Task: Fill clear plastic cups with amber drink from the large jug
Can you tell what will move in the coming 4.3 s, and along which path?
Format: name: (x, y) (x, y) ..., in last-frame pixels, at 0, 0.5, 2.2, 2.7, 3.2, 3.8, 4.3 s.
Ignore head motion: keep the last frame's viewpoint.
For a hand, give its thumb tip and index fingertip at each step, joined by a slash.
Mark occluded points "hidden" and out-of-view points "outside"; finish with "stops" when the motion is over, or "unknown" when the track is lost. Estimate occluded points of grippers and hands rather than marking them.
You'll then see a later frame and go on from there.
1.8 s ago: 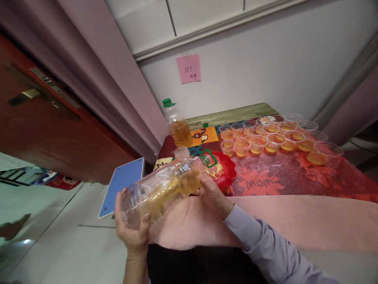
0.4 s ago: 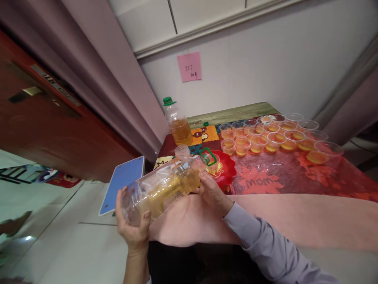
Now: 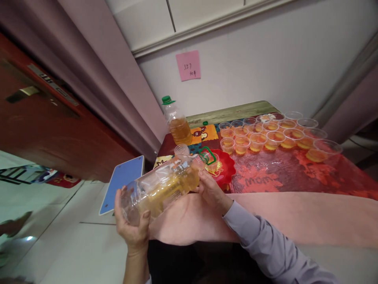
large clear jug with green handle and pink label: (161, 189) (161, 188) hidden (150, 184) stops
clear plastic cup: (211, 162) (211, 162) (211, 162) (210, 163) (258, 149) (294, 148) (295, 150)
right hand: (198, 171)/(190, 167) (197, 171)/(190, 167) (203, 164)/(203, 155) (208, 165)/(207, 152) (250, 149)/(258, 129) (288, 147)/(304, 131) (284, 143)/(301, 128)

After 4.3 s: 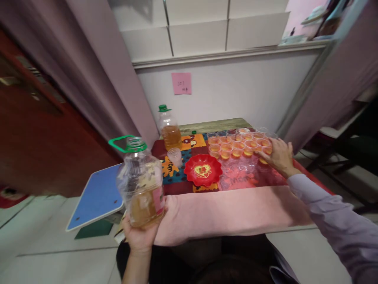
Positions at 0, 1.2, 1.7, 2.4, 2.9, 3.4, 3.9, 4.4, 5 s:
large clear jug with green handle and pink label: (141, 186) (147, 187) (144, 186) (154, 186) (159, 193) (162, 187) (163, 187) (165, 182) (165, 183)
clear plastic cup: hidden (175, 156) (200, 162) (203, 165) stops
left hand: (129, 215)/(141, 193) (130, 215)/(143, 197) (130, 215)/(145, 196) (131, 211)/(146, 198) (122, 223)/(140, 205) (135, 208)/(143, 200) (133, 202)/(140, 195) (138, 193)/(141, 186) (138, 190)/(138, 183)
right hand: (257, 149)/(267, 138) (177, 158)/(176, 158) (203, 163)/(202, 164) (184, 174)/(182, 162) (184, 185)/(180, 166) (190, 171)/(185, 165) (191, 169)/(186, 171) (192, 167)/(184, 170) (195, 166)/(186, 167)

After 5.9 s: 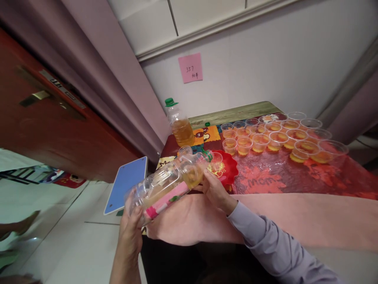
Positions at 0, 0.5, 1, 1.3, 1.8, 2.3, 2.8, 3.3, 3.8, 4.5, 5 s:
large clear jug with green handle and pink label: (168, 186) (166, 189) (166, 189) (166, 189) (167, 189) (167, 190) (167, 189) (167, 188) (172, 182) (160, 176) (158, 177)
left hand: (141, 202)/(136, 187) (153, 211)/(125, 189) (158, 214)/(122, 187) stops
right hand: (203, 168)/(192, 166) (202, 168)/(192, 169) (204, 167)/(192, 167) (204, 167)/(192, 167) (203, 167)/(191, 167) (203, 168)/(191, 167) (203, 167)/(192, 167) (203, 167)/(192, 167) (198, 165)/(192, 156) (219, 159)/(221, 149) (212, 163)/(213, 150)

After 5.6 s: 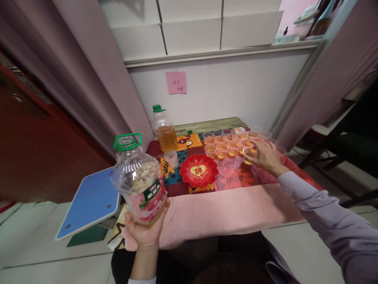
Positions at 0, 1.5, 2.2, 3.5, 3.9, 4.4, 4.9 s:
large clear jug with green handle and pink label: (139, 182) (144, 184) (143, 183) (152, 195) (156, 193) (152, 191) (153, 188)
clear plastic cup: hidden (171, 161) (189, 159) (200, 167) stops
left hand: (125, 217)/(141, 192) (127, 215)/(146, 197) (129, 215)/(147, 195) (138, 230)/(111, 209) (149, 230)/(117, 204) (128, 218)/(111, 203) (135, 212)/(108, 196)
right hand: (245, 155)/(249, 142) (172, 160)/(170, 159) (192, 159)/(191, 161) (180, 174)/(177, 168) (184, 171)/(180, 166) (182, 174)/(179, 173) (186, 170)/(179, 169)

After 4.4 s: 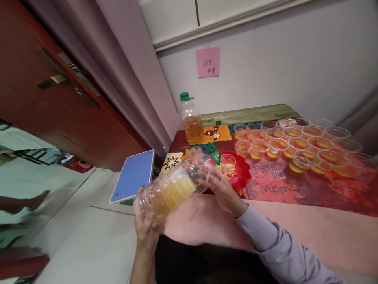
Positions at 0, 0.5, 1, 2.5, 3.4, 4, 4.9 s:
large clear jug with green handle and pink label: (175, 186) (176, 184) (177, 181) (177, 181) (177, 180) (165, 172) (163, 173)
left hand: (153, 209)/(141, 189) (159, 205)/(139, 182) (163, 201)/(140, 177) (162, 197)/(137, 172) (161, 197)/(139, 175) (149, 199)/(160, 184) (148, 201)/(160, 186)
right hand: (207, 175)/(204, 171) (212, 170)/(205, 166) (216, 168)/(210, 161) (217, 167)/(209, 162) (217, 167)/(209, 161) (204, 181)/(201, 188) (220, 167)/(227, 156)

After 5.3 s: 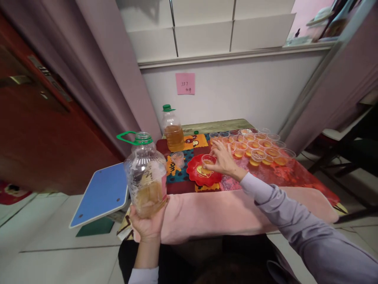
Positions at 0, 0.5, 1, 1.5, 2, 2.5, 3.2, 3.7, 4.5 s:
large clear jug with green handle and pink label: (146, 177) (146, 177) (146, 177) (147, 177) (148, 177) (147, 178) (150, 178) (148, 178) (155, 180)
clear plastic cup: (209, 164) (243, 158) stops
clear plastic cup: (178, 162) (178, 162) (178, 162) (178, 162) (178, 162) (178, 162) (177, 162) (198, 158) (201, 167)
right hand: (205, 167)/(211, 159) (238, 159)/(245, 154) (239, 156)/(247, 150) (221, 170)/(222, 163) (220, 172)/(220, 165) (187, 163)/(185, 161) (179, 163)/(179, 163) (200, 159)/(200, 161) (203, 167)/(201, 164)

